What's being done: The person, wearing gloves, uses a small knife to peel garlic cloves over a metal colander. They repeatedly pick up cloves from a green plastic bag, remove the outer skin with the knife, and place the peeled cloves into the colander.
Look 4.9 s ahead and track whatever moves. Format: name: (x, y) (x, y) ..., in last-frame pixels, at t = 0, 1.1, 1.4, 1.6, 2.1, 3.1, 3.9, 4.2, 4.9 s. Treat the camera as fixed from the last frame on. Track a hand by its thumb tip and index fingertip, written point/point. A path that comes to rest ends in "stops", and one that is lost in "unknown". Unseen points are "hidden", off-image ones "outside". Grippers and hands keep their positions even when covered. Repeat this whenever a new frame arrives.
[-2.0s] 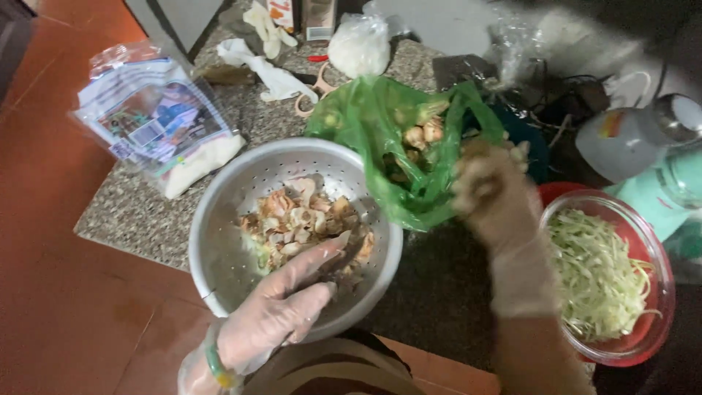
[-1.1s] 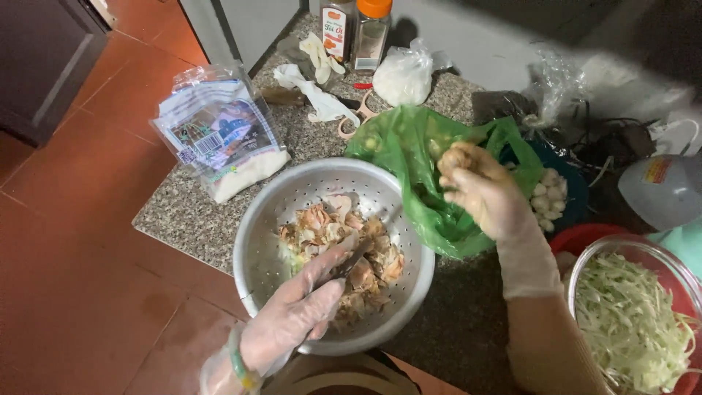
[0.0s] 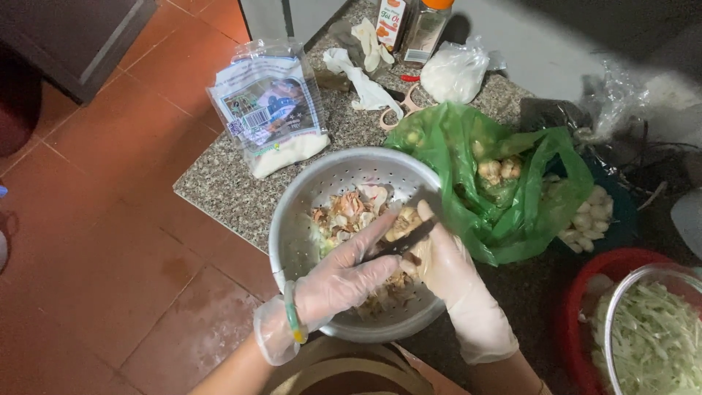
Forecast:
small dark knife: (384, 250) (381, 261) (372, 235) (373, 229) (368, 254) (330, 258) (317, 270) (363, 246) (358, 251)
garlic bulb: (407, 223) (405, 237) (410, 228) (401, 231) (388, 233) (476, 197) (386, 195) (385, 220) (382, 227)
left hand: (399, 265)/(393, 210) (387, 272)/(398, 222) (383, 250)/(385, 214) (378, 249)/(381, 215) (382, 250)/(379, 224) (339, 219)/(341, 265) (323, 250)/(346, 235) (368, 247)/(376, 210) (377, 263)/(374, 225)
right hand: (420, 200)/(399, 219) (402, 263)/(393, 223) (385, 238)/(399, 208) (395, 230)/(407, 213) (381, 256)/(383, 230) (475, 199)/(476, 174) (379, 206)/(381, 189) (394, 219)/(380, 210) (379, 245)/(383, 227)

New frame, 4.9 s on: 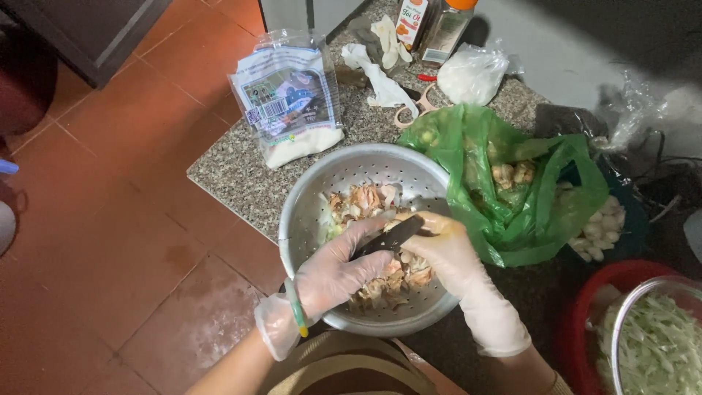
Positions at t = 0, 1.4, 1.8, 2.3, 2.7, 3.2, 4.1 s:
small dark knife: (373, 247) (358, 284) (353, 277) (341, 263) (364, 277) (372, 226) (451, 252)
garlic bulb: (396, 225) (406, 227) (401, 223) (403, 226) (399, 229) (423, 237) (469, 254)
left hand: (392, 259)/(389, 222) (384, 240)/(394, 226) (379, 234)/(389, 216) (364, 211)/(371, 197) (397, 244)/(394, 222) (393, 236)/(385, 221) (460, 264)/(469, 232)
right hand: (392, 242)/(397, 225) (399, 237)/(402, 218) (401, 225)/(395, 217) (410, 232)/(401, 210) (407, 233)/(397, 215) (385, 264)/(384, 256) (483, 220)/(448, 217)

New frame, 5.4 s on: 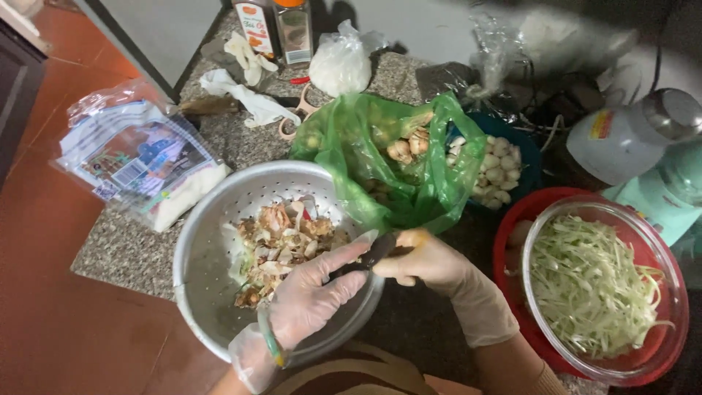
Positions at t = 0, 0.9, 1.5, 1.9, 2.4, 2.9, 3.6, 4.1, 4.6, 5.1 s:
small dark knife: (356, 261) (341, 259) (351, 262) (325, 258) (311, 227) (309, 251) (317, 229) (287, 288) (281, 290) (255, 278)
garlic clove cluster: hidden hidden hidden (394, 158) (327, 205) (333, 220) (325, 227) (318, 232) (319, 227) (336, 212)
left hand: (363, 280)/(368, 246) (343, 279)/(331, 233) (374, 278)/(360, 234) (333, 279)/(329, 233) (317, 244)/(309, 197) (321, 265)/(312, 217) (323, 246)/(317, 240) (294, 245)/(304, 247) (288, 242)/(296, 244) (249, 236)/(261, 242)
right hand: (375, 274)/(378, 272) (444, 152)/(436, 140) (381, 149)/(382, 169) (388, 156)/(390, 155) (335, 226)/(325, 183) (338, 239)/(326, 211) (313, 244)/(319, 219) (315, 241)/(320, 218) (318, 240)/(328, 222) (344, 216)/(333, 215)

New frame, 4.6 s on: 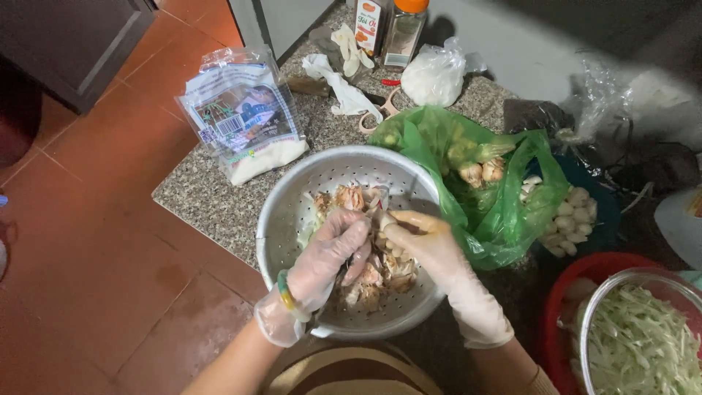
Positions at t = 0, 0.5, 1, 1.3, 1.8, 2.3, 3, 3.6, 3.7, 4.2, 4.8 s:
small dark knife: (343, 267) (321, 249) (356, 264) (354, 267) (355, 274) (348, 252) (376, 245) (360, 230) (369, 238) (377, 246) (379, 241)
garlic clove cluster: (384, 221) (409, 211) (396, 222) (399, 229) (395, 223) (391, 242) (392, 230) (401, 230) (404, 231) (397, 234) (404, 234)
left hand: (363, 224)/(366, 229) (327, 208)/(333, 217) (380, 234)/(389, 218) (377, 237)/(390, 225) (381, 242)/(395, 226) (354, 224)/(361, 202) (387, 253)/(386, 229) (367, 236)/(369, 213) (372, 248)/(377, 232) (380, 256)/(389, 233) (383, 243)/(387, 221)
right hand: (383, 231)/(392, 218) (417, 215)/(404, 212) (402, 228)/(393, 216) (402, 240)/(398, 219) (395, 238)/(391, 216) (403, 234)/(388, 227) (388, 239)/(393, 223) (393, 248)/(398, 217) (391, 247)/(401, 218) (391, 250)/(396, 230) (399, 246)/(402, 225)

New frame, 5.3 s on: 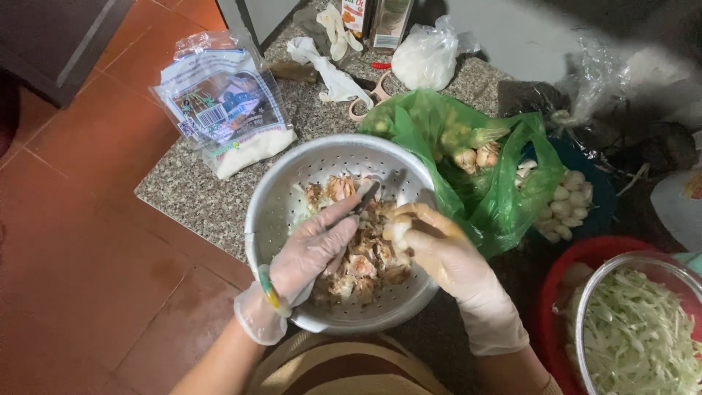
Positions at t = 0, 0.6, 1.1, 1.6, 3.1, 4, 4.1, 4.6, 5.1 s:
small dark knife: (346, 217) (352, 215) (361, 237) (351, 217) (381, 232) (391, 250) (404, 260) (387, 248) (365, 247)
garlic clove cluster: (399, 230) (404, 235) (400, 236) (556, 177) (393, 216) (400, 234) (409, 241) hidden hidden
left hand: (354, 224)/(361, 203) (361, 226)/(368, 203) (387, 243)/(393, 215) (348, 222)/(359, 199) (383, 245)/(384, 201) (389, 263)/(399, 224) (397, 271)/(405, 222) (389, 256)/(401, 227) (377, 248)/(378, 207)
right hand: (402, 236)/(391, 215) (407, 231)/(390, 228) (397, 234)/(395, 238) (565, 185)/(554, 175) (405, 223)/(387, 215) (413, 238)/(401, 219) (435, 226)/(423, 203) (549, 144)/(549, 138) (457, 166)/(463, 160)

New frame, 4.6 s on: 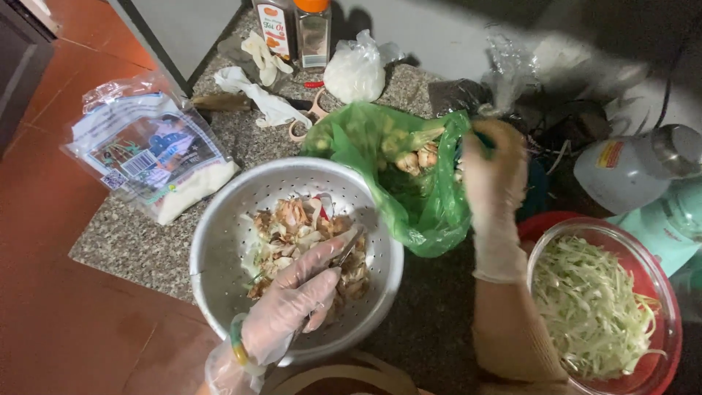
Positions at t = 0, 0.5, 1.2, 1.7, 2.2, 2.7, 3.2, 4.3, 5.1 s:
small dark knife: (332, 267) (311, 270) (318, 250) (281, 272) (291, 260) (298, 256) (301, 256) (256, 279) (295, 256)
garlic bulb: (407, 162) (400, 160) (336, 223) (354, 217) (306, 240) (318, 229) (311, 241) (324, 240) (320, 228)
left hand: (331, 276)/(346, 242) (318, 270)/(322, 226) (316, 256)/(337, 206) (276, 266)/(313, 225) (296, 265)/(300, 211) (305, 270)/(306, 223) (310, 266)/(308, 257) (257, 235)/(268, 224) (299, 257)/(310, 227)
right hand: (471, 137)/(470, 132) (402, 168)/(406, 162) (335, 245)/(342, 212) (349, 235)/(339, 210) (315, 248)/(307, 229) (321, 241)/(321, 221) (309, 251)/(317, 238) (318, 252)/(311, 241) (317, 246)/(314, 234)

